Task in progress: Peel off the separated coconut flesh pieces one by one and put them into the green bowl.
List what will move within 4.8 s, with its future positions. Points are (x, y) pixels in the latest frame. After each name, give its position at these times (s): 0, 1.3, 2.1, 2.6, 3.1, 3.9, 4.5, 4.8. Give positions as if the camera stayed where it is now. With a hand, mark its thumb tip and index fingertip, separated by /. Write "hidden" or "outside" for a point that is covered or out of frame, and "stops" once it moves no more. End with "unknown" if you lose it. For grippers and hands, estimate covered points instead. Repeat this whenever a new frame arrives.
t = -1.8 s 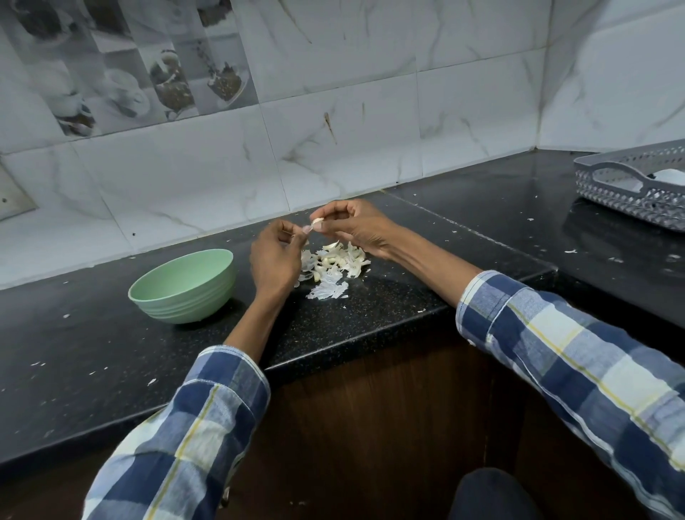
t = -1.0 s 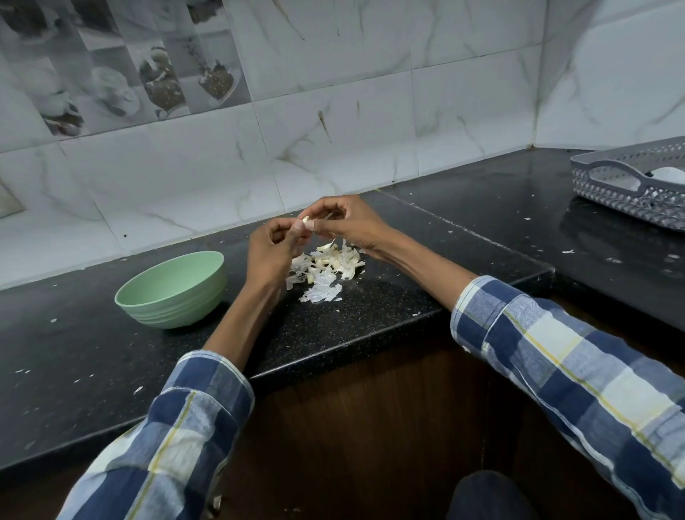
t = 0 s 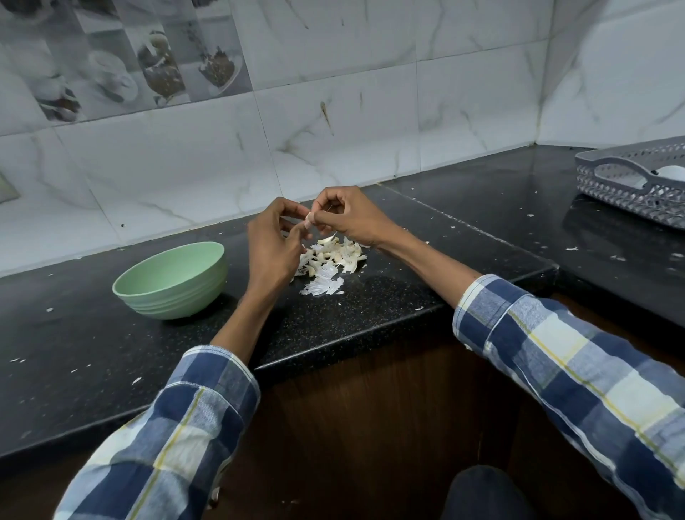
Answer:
small pale garlic clove: (309, 219) (310, 212) (299, 211) (293, 209) (296, 209) (304, 217) stops
left hand: (309, 220)/(307, 215) (306, 217)/(303, 215) (296, 214)/(299, 208) (291, 215)/(295, 207) (291, 208)/(297, 213) (296, 208)/(300, 222) (304, 211)/(308, 223) (299, 213)/(304, 220)

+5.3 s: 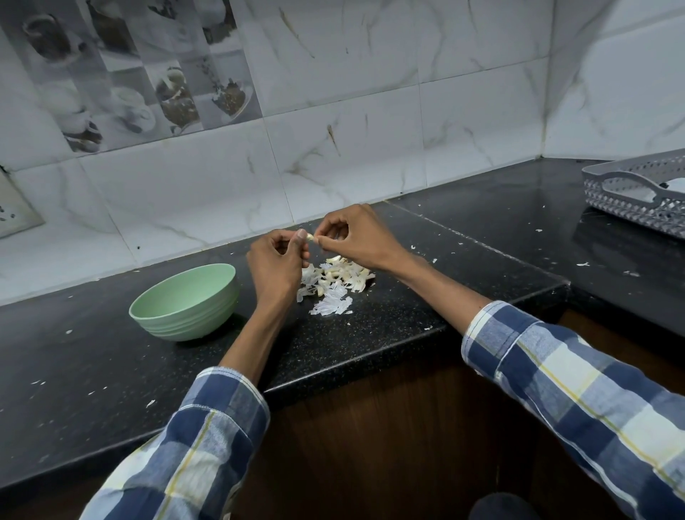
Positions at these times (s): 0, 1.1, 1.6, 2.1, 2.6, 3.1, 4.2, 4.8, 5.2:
left hand: (299, 227)/(304, 240) (306, 236)/(313, 241) (312, 231)/(315, 241) (303, 226)/(301, 240) (306, 229)/(304, 241) (310, 238)/(307, 234) (327, 247)/(315, 234) (309, 239)/(301, 235) (309, 238)/(306, 233)
right hand: (313, 238)/(318, 241) (316, 241)/(327, 243) (321, 235)/(326, 236) (325, 235)/(320, 228) (317, 241)/(319, 235) (319, 237)/(320, 236) (323, 231)/(324, 234) (326, 219)/(329, 222) (319, 229)/(320, 240)

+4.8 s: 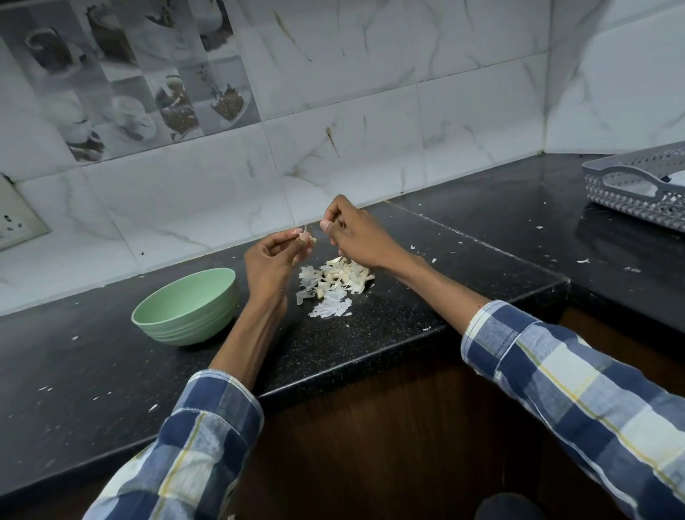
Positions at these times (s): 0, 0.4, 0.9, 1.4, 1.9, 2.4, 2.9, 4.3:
left hand: (307, 242)/(299, 238) (307, 241)/(304, 236) (301, 232)/(304, 250) (304, 228)/(314, 260) (295, 226)/(305, 253) (297, 228)/(307, 252) (296, 246)/(300, 235) (316, 240)/(313, 236)
right hand: (323, 222)/(327, 224) (316, 232)/(319, 243) (307, 232)/(316, 247) (313, 245)/(321, 251) (304, 234)/(311, 254) (310, 232)/(308, 251) (320, 233)/(315, 237) (316, 240)/(319, 237)

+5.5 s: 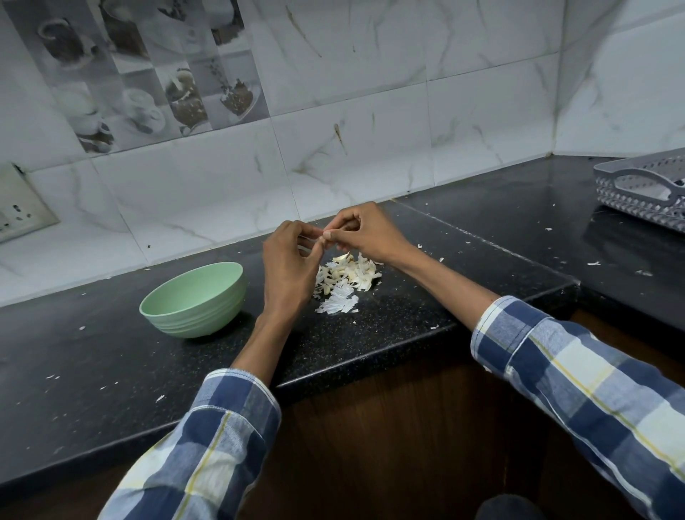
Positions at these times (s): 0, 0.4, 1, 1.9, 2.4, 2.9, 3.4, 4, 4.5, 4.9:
papery garlic skin scrap: hidden hidden hidden hidden hidden (373, 221) (359, 246) (340, 245) (334, 241) (367, 232)
left hand: (328, 236)/(324, 234) (327, 238)/(322, 233) (315, 242)/(319, 229) (213, 264)/(227, 250) (293, 244)/(306, 239) (316, 244)/(323, 248) (335, 245)/(333, 251) (332, 249)/(336, 256) (327, 248)/(336, 263) (339, 247)/(335, 259)
right hand: (327, 237)/(329, 236) (329, 238)/(331, 238) (334, 230)/(334, 232) (317, 260)/(321, 263) (318, 287)/(319, 282) (375, 216)/(371, 229) (362, 243)/(360, 244) (343, 243)/(343, 241) (337, 238)/(337, 233) (373, 232)/(376, 230)

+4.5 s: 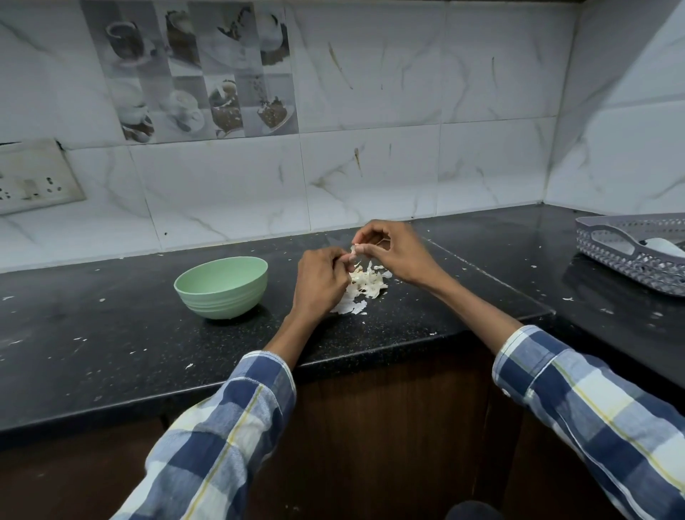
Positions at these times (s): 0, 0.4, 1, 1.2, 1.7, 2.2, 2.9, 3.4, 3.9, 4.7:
papery garlic skin scrap: (353, 251) (380, 247) hidden hidden hidden hidden hidden hidden hidden hidden
plump pale garlic clove: hidden hidden hidden hidden hidden hidden (386, 288) (343, 243) (335, 247) (338, 251)
left hand: (346, 256)/(352, 270) (357, 256)/(351, 267) (338, 266)/(348, 261) (338, 265)/(348, 261) (336, 267)/(348, 262) (333, 270)/(347, 262) (334, 274)/(350, 264) (343, 245)/(343, 252) (333, 248)/(331, 256) (340, 254)/(337, 256)
right hand: (357, 248)/(356, 244) (387, 248)/(388, 247) (389, 278)/(394, 276) (388, 264)/(394, 262) (403, 272)/(405, 273) (390, 287)/(395, 287) (395, 285)/(398, 287) (342, 238)/(343, 243) (339, 249)/(339, 246) (341, 249)/(340, 251)

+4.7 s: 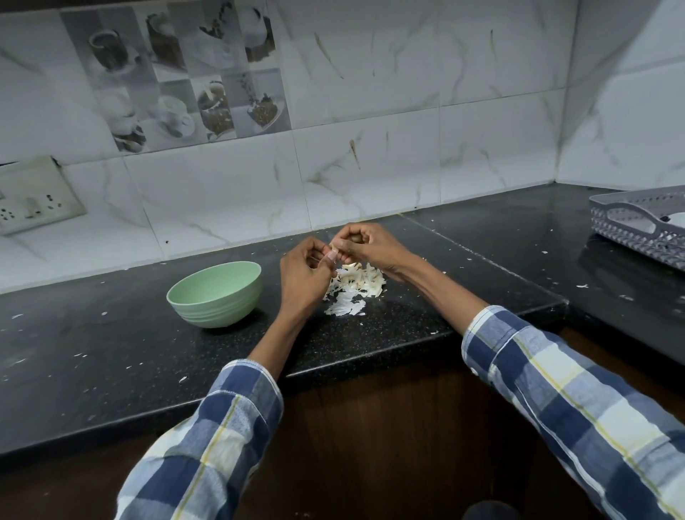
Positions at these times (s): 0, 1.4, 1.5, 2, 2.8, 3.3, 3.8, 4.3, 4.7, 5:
plump pale garlic clove: (333, 250) (334, 245) (334, 245) (334, 246) (343, 225) (336, 246) (333, 246) (332, 248) stops
right hand: (335, 248)/(335, 249) (339, 255)/(338, 246) (338, 254)/(338, 245) (338, 253)/(339, 245) (343, 236)/(339, 230) (338, 246)/(336, 242) (332, 247)/(334, 243) (331, 250)/(334, 243) (332, 252)/(334, 248) (332, 255)/(334, 251)

